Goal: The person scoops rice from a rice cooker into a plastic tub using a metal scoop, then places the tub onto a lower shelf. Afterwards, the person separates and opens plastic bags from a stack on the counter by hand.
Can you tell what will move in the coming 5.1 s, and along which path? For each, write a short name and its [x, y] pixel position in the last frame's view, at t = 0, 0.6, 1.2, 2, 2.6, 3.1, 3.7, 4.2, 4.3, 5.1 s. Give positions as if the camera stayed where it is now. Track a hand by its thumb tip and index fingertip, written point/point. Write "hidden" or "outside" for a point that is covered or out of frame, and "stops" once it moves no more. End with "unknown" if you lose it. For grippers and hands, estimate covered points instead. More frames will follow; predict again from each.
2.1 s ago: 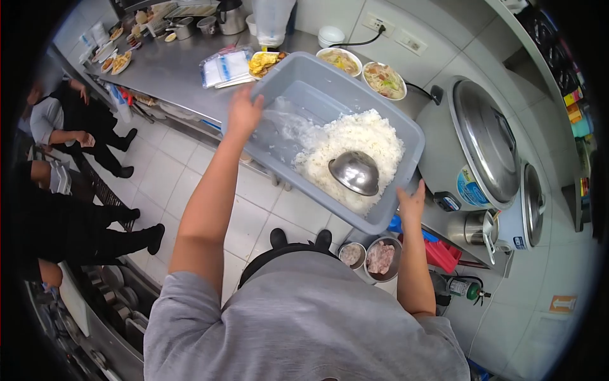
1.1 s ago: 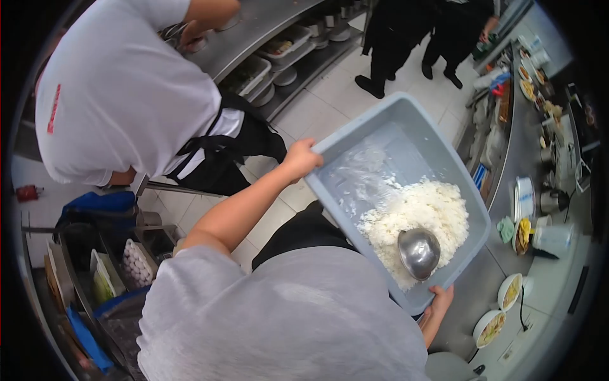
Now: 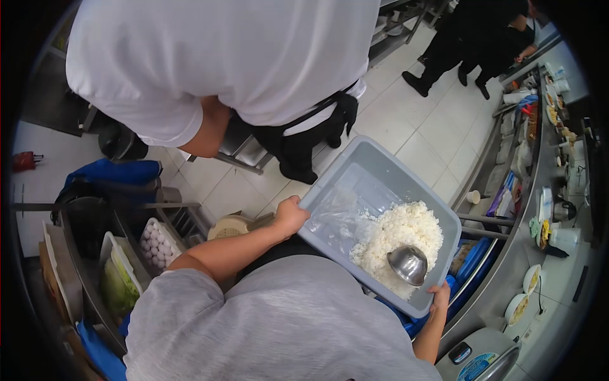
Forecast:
gray plastic tub of rice: [377, 225] [320, 228] [282, 217] [280, 164] [267, 138] [243, 122] hidden hidden hidden hidden
green cloth: [535, 227] [535, 227] [535, 227] [535, 227] [535, 227] [535, 227] [535, 227] [535, 227] [535, 227] [504, 308]
left hand: [308, 217]/[304, 211] [249, 247]/[246, 242] [218, 243]/[216, 240] [223, 150]/[220, 145] [246, 177]/[257, 181] [236, 152]/[226, 154] [360, 171]/[360, 167] [487, 157]/[490, 157] [508, 178]/[513, 180] [520, 245]/[519, 249]
right hand: [433, 289]/[436, 275] [398, 263]/[399, 251] [370, 250]/[372, 236] [334, 213]/[338, 205] [271, 174]/[282, 165] [326, 288]/[328, 285] [413, 236]/[414, 233] [481, 207]/[482, 207] [490, 228]/[492, 229] [513, 304]/[518, 313]

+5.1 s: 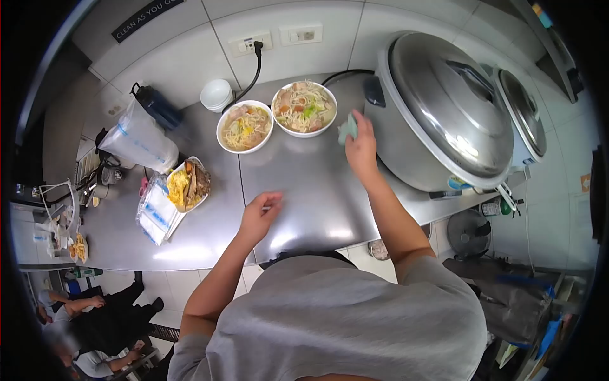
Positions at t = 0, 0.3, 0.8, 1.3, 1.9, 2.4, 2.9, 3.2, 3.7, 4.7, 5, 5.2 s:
green cloth: [347, 130] [357, 81] [353, 218] [305, 206] [305, 206] [305, 206] [305, 206] [305, 207] [306, 208] [208, 264] stops
dish of egg and fried fish: [188, 185] [188, 185] [188, 185] [188, 185] [188, 185] [188, 185] [193, 199] [268, 191] [312, 167] stops
pack of plastic bags: [158, 210] [158, 210] [158, 210] [158, 210] [158, 210] [158, 210] [158, 210] [158, 217] [167, 216] [163, 222] stops
bottle covered with nested plastic bags: [139, 139] [139, 139] [139, 139] [139, 139] [139, 139] [139, 139] [139, 139] [139, 139] [139, 139] [139, 139] [141, 165] [156, 183]
left hand: [279, 206]/[279, 196] [238, 230]/[238, 226] [253, 212]/[254, 206] [158, 293]/[154, 282] [137, 321]/[146, 326] [136, 278]/[140, 280] [133, 251]/[136, 251] [142, 228]/[137, 220] [163, 214]/[151, 199] [166, 227]/[155, 212] [160, 229]/[153, 216] [157, 228]/[153, 220]
right hand: [350, 136]/[354, 113] [348, 90]/[349, 81] [371, 216]/[369, 217] [231, 263]/[218, 241] [151, 279]/[146, 269] [173, 232]/[179, 233] [207, 215]/[210, 210] [285, 213]/[287, 208] [331, 194]/[337, 191] [120, 179]/[113, 145] [119, 166]/[115, 151] [136, 185]/[133, 166]

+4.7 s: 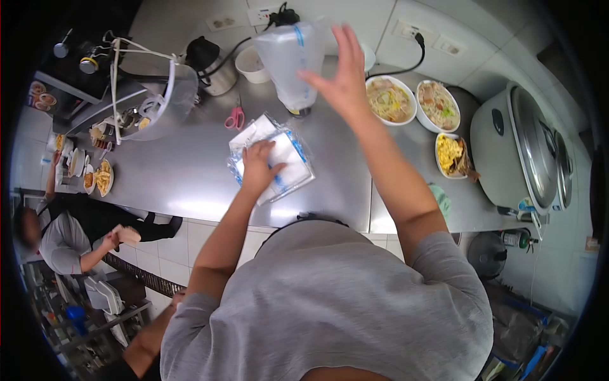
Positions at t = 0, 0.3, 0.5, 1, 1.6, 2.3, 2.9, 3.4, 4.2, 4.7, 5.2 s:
pack of plastic bags: [273, 159] [272, 160] [271, 159] [259, 151] [271, 151] stops
bottle covered with nested plastic bags: [291, 67] [297, 80] [336, 107] [371, 122] stops
clear plastic bag: hidden hidden [267, 148] [270, 186] [279, 216] [386, 205] [412, 184] [355, 191] [386, 207] [412, 197] [417, 182]
left hand: [282, 165]/[272, 143] [267, 165]/[261, 148] [265, 163]/[262, 152] [270, 163]/[267, 159] [285, 187]/[282, 192] [358, 175]/[350, 171] [345, 111]/[351, 126] [329, 137]/[331, 138] [363, 181]/[361, 165] [374, 173]/[375, 176] [372, 158]/[376, 157]
right hand: [302, 78]/[331, 34] [286, 65]/[281, 46] [328, 95]/[329, 73] [278, 170]/[271, 154] [318, 195]/[324, 191] [413, 167]/[407, 169] [443, 149]/[436, 150] [366, 134]/[363, 133] [388, 178]/[395, 174] [421, 176]/[420, 181] [436, 164]/[430, 175]

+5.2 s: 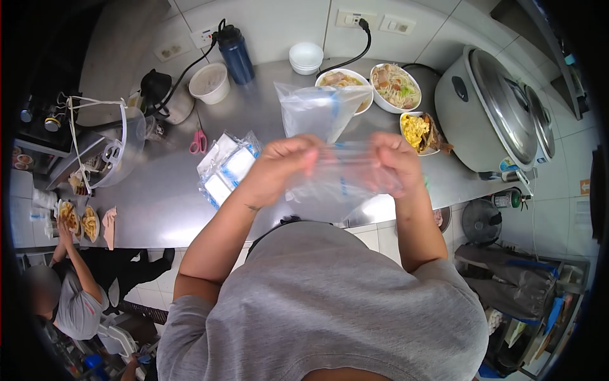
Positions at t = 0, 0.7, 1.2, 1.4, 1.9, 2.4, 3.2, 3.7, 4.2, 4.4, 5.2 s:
pack of plastic bags: [226, 168] [226, 168] [226, 168] [230, 167] [220, 181] [229, 181] [235, 179] [230, 175] stops
bottle covered with nested plastic bags: [318, 111] [318, 111] [314, 124] stops
clear plastic bag: [343, 173] [311, 128] [317, 125] stops
clear plastic bag: hidden hidden hidden hidden [229, 187] [236, 184] [237, 185] [238, 207] [304, 217] [326, 214] [334, 195]
left hand: [317, 156]/[322, 154] [292, 139]/[293, 139] [308, 160]/[303, 137] [244, 167]/[239, 153] [220, 190]/[207, 177] [228, 189]/[215, 169] [225, 195]/[219, 173] [232, 212]/[221, 194] [302, 205]/[297, 191] [331, 191]/[329, 184] [308, 158]/[312, 172]
right hand: [386, 146]/[382, 159] [321, 124]/[317, 127] [327, 132]/[322, 136] [331, 164]/[330, 169] [241, 172]/[235, 165] [245, 170]/[241, 163] [239, 178]/[230, 166] [253, 205]/[252, 195] [312, 197]/[313, 192] [336, 183]/[341, 180] [349, 175]/[349, 177]

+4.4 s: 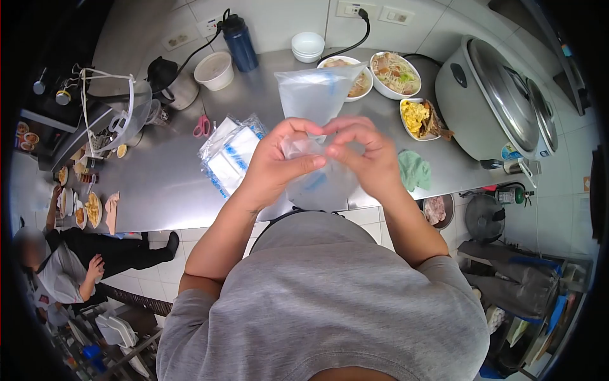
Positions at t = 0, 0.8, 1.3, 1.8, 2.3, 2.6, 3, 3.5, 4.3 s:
clear plastic bag: [319, 174] [335, 148] [338, 149] [342, 155] [315, 148] [302, 163] [305, 160] [302, 169] [335, 181]
left hand: [322, 149]/[321, 143] [301, 121]/[306, 136] [314, 138]/[308, 158] [284, 119]/[285, 144] [287, 123]/[293, 120] [285, 120]/[288, 118] [290, 115]/[288, 115] [269, 144]/[272, 142] [328, 164]/[323, 159]
right hand: [328, 144]/[334, 143] [342, 137]/[343, 141] [361, 117]/[353, 95] [383, 139]/[369, 136] [328, 111]/[325, 106] [326, 114]/[325, 107] [324, 110]/[325, 108] [401, 169]/[407, 165] [344, 146]/[345, 148]

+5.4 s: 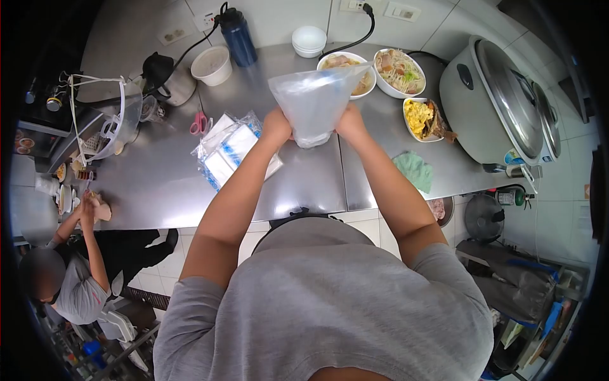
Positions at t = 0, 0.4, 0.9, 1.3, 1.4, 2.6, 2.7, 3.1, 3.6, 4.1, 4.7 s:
pack of plastic bags: [231, 150] [231, 150] [217, 159] [230, 153] stops
clear plastic bag: hidden hidden [225, 165] [230, 168] [233, 172] [315, 128] [318, 169] [307, 174] [325, 170] [329, 160] [354, 163]
left hand: [293, 115]/[296, 117] [237, 145]/[236, 142] [211, 172]/[199, 156] [220, 167]/[218, 153] [223, 172]/[222, 160] [290, 118]/[294, 114] [292, 132]/[295, 128] [284, 133]/[287, 137] [330, 150]/[320, 134] [292, 158]/[304, 150] [342, 152]/[343, 131]
right hand: [328, 107]/[325, 111] [305, 169]/[307, 166] [240, 152]/[237, 147] [247, 157]/[245, 154] [250, 164]/[249, 161] [334, 98]/[328, 98] [328, 109]/[323, 110] [343, 134]/[349, 112] [328, 176]/[309, 127] [341, 155]/[338, 140] [357, 144]/[359, 141]

